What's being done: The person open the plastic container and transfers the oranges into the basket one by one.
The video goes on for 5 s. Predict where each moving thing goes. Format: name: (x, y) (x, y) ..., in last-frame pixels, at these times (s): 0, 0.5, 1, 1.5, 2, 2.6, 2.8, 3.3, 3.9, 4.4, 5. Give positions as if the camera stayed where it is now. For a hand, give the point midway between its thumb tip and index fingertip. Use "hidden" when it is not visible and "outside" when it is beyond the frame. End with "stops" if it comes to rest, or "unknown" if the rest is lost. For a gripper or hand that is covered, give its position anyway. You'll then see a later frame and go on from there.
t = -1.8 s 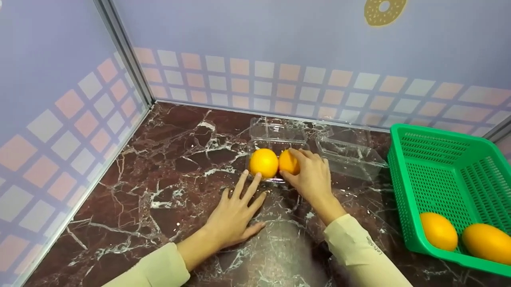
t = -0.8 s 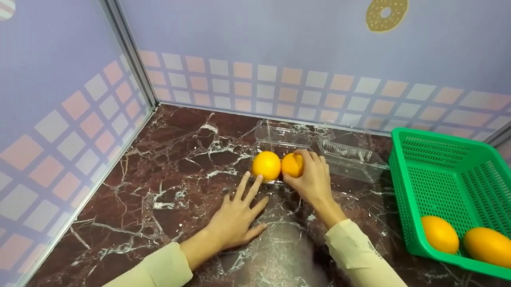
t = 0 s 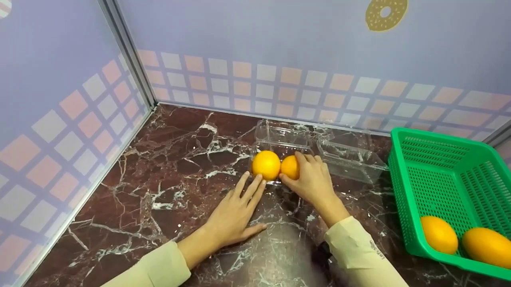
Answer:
orange: (291, 167) (291, 167) (293, 161) (307, 159) (326, 161) (358, 167) (375, 169) (409, 175) (445, 179) (442, 184) (432, 186)
right hand: (285, 161) (285, 163) (288, 156) (302, 156) (321, 156) (356, 160) (370, 161) (406, 168) (442, 172) (437, 174) (430, 173)

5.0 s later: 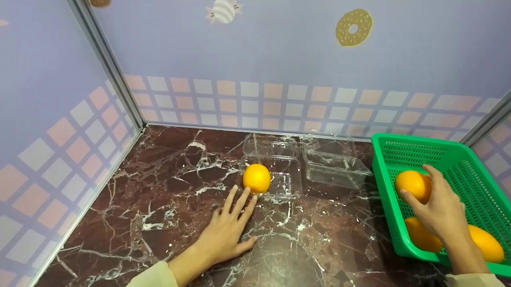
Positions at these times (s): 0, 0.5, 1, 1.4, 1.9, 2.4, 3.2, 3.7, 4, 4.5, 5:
orange: (413, 187) (406, 189) (404, 193) (403, 196) stops
right hand: (410, 174) (400, 181) (398, 187) (398, 188) (397, 189) (395, 188) (402, 185) (386, 176) (356, 180) (317, 192) (300, 193)

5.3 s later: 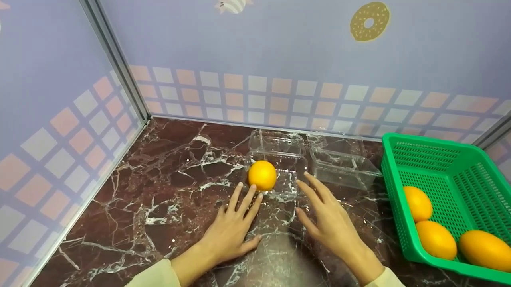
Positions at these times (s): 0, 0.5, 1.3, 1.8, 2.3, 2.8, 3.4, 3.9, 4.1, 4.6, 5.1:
orange: (262, 175) (262, 175) (262, 175) (260, 173) (260, 173) (263, 173) (265, 175) (270, 174) (271, 174) (270, 175) (273, 172)
right hand: (294, 192) (276, 192) (261, 175) (248, 168) (248, 168) (251, 170) (253, 173) (259, 169) (262, 169) (260, 169) (264, 168)

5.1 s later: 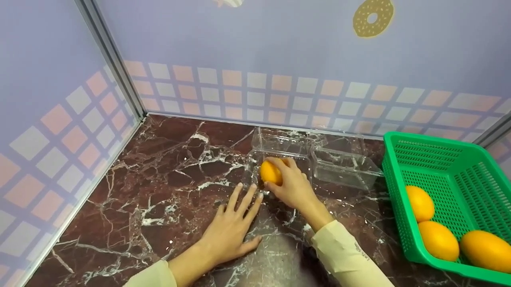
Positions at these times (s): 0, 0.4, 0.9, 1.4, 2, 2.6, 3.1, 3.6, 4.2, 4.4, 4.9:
orange: (273, 171) (278, 167) (289, 169) (309, 169) (333, 178) (363, 182) (375, 191) (409, 184) (437, 184) (446, 186) (456, 191)
right hand: (263, 167) (267, 162) (280, 165) (298, 167) (321, 175) (352, 180) (367, 189) (403, 181) (430, 182) (437, 183) (447, 183)

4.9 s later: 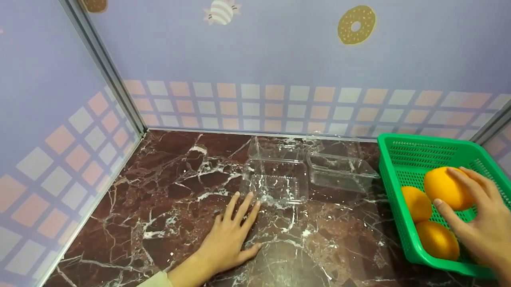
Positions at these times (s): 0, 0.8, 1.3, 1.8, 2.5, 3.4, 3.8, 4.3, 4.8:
orange: (450, 189) (459, 202) (454, 208) (450, 211) (447, 215) (444, 213) stops
right hand: (440, 181) (452, 191) (449, 197) (445, 200) (443, 201) (443, 200) (444, 200) stops

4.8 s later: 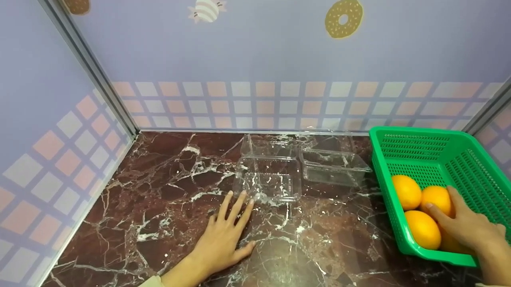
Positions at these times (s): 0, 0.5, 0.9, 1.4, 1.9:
right hand: (438, 191) (438, 190) (440, 189) (441, 180) (420, 183)

